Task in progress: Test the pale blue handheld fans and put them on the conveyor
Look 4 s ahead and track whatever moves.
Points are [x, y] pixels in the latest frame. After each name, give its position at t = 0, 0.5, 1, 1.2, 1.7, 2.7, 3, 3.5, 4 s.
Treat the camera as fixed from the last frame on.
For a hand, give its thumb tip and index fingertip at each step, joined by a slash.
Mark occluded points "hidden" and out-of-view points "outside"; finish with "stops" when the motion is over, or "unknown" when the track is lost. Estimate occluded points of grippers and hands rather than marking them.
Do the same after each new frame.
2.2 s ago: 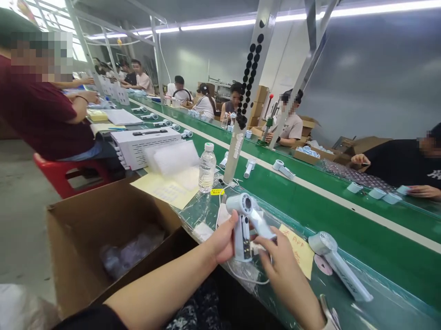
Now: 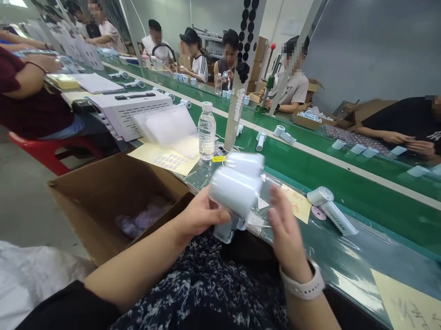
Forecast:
pale blue handheld fan: [231, 204] [232, 195] [233, 197] [232, 199] [233, 201] [232, 204] [231, 203] [246, 215] [230, 209]
pale blue handheld fan: [245, 176] [270, 217] [269, 217] [271, 218] [274, 221] [269, 221] [274, 217] [275, 229] [272, 230]
left hand: [229, 214]/[240, 189] [236, 208]/[244, 188] [239, 219]/[244, 197] [239, 220]/[243, 198] [239, 212]/[243, 201] [240, 212]/[240, 208] [232, 193]/[234, 201] [242, 220]/[241, 207] [227, 199]/[244, 217]
right hand: [267, 207]/[270, 190] [267, 217]/[262, 210] [261, 230]/[257, 215] [262, 230]/[257, 217] [267, 226]/[261, 217] [264, 225]/[259, 213] [270, 231]/[266, 214] [292, 216]/[262, 213] [278, 218]/[264, 227]

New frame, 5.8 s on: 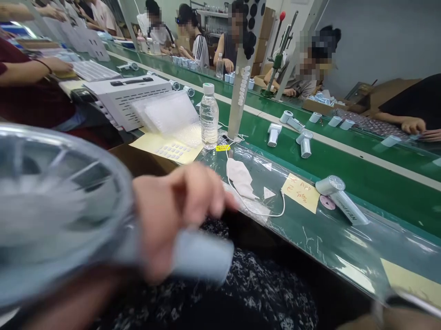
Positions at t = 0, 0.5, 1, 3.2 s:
pale blue handheld fan: [103, 234] [128, 179] [196, 160] [238, 223]
left hand: [206, 225]/[210, 214] [162, 170]/[188, 160] [229, 176]/[221, 160] [251, 207]/[259, 190]

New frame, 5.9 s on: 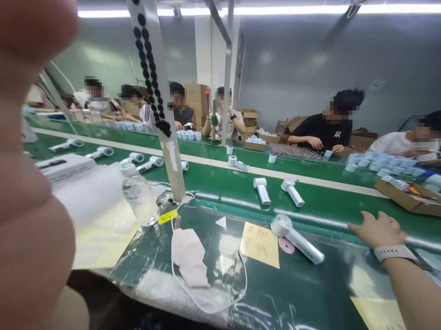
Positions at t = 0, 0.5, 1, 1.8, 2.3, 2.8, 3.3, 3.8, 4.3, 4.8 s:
pale blue handheld fan: [262, 190] [262, 190] [250, 187] outside outside outside outside outside outside outside
pale blue handheld fan: [293, 192] [278, 187] [258, 181] outside hidden hidden hidden hidden outside outside
white charging cable: [215, 312] [215, 312] [215, 312] [220, 325] outside outside outside hidden hidden hidden

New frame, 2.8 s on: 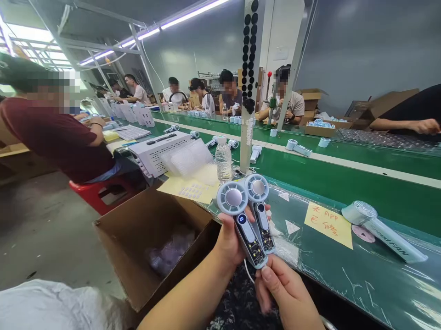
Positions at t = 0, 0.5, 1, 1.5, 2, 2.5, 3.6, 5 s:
pale blue handheld fan: [241, 220] [241, 226] [265, 232] [268, 223] [267, 226] [261, 225] [263, 231] [262, 231]
pale blue handheld fan: [260, 211] [262, 213] [279, 213] [317, 245] [305, 245] [303, 248] [308, 251] [307, 250]
white charging cable: [249, 273] [256, 279] hidden hidden hidden hidden hidden hidden
left hand: [222, 218]/[254, 226] [216, 222]/[254, 230] [268, 243]/[274, 213] [282, 245]/[281, 217] [276, 249]/[276, 222] [272, 240]/[271, 219] [270, 241]/[274, 230] [273, 252]/[271, 229]
right hand: [262, 267]/[256, 287] [270, 257]/[266, 283] [303, 229]/[299, 209] [316, 253]/[299, 240] [304, 251]/[291, 241] [305, 251]/[288, 243] [307, 250]/[291, 247] [309, 261]/[290, 249]

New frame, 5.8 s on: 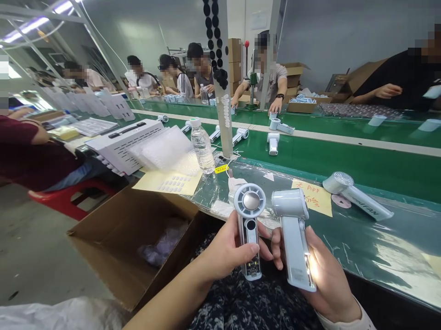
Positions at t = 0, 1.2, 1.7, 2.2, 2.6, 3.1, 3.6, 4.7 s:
pale blue handheld fan: [251, 226] [204, 176] [225, 195] [225, 219] [231, 229] [259, 240] [245, 230] [254, 232]
pale blue handheld fan: [295, 235] [319, 216] [309, 220] [304, 222] [296, 223] [306, 229] [299, 240] hidden
left hand: [266, 250]/[259, 229] [214, 187]/[202, 182] [240, 208]/[232, 198] [236, 237]/[236, 226] [228, 224]/[236, 221] [254, 242]/[257, 226] [267, 239]/[254, 233] [247, 218]/[263, 229]
right hand: [305, 224]/[278, 239] [315, 222]/[304, 207] [306, 224]/[294, 214] [304, 229]/[290, 217] [299, 228]/[283, 221] [313, 227]/[292, 226] [310, 226]/[278, 237] unknown

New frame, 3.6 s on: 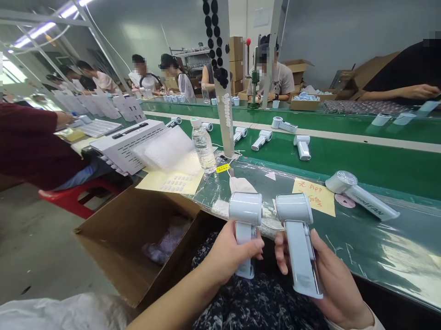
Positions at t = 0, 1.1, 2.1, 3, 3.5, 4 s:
pale blue handheld fan: [245, 229] [254, 232] [233, 223] [250, 239] [253, 240] [252, 242]
pale blue handheld fan: [299, 240] hidden [329, 256] [294, 249] [295, 250] [290, 247]
left hand: [267, 239]/[255, 233] [246, 218]/[263, 229] [228, 207]/[249, 213] [244, 223]/[261, 240] [247, 218]/[266, 240] [249, 225]/[268, 245]

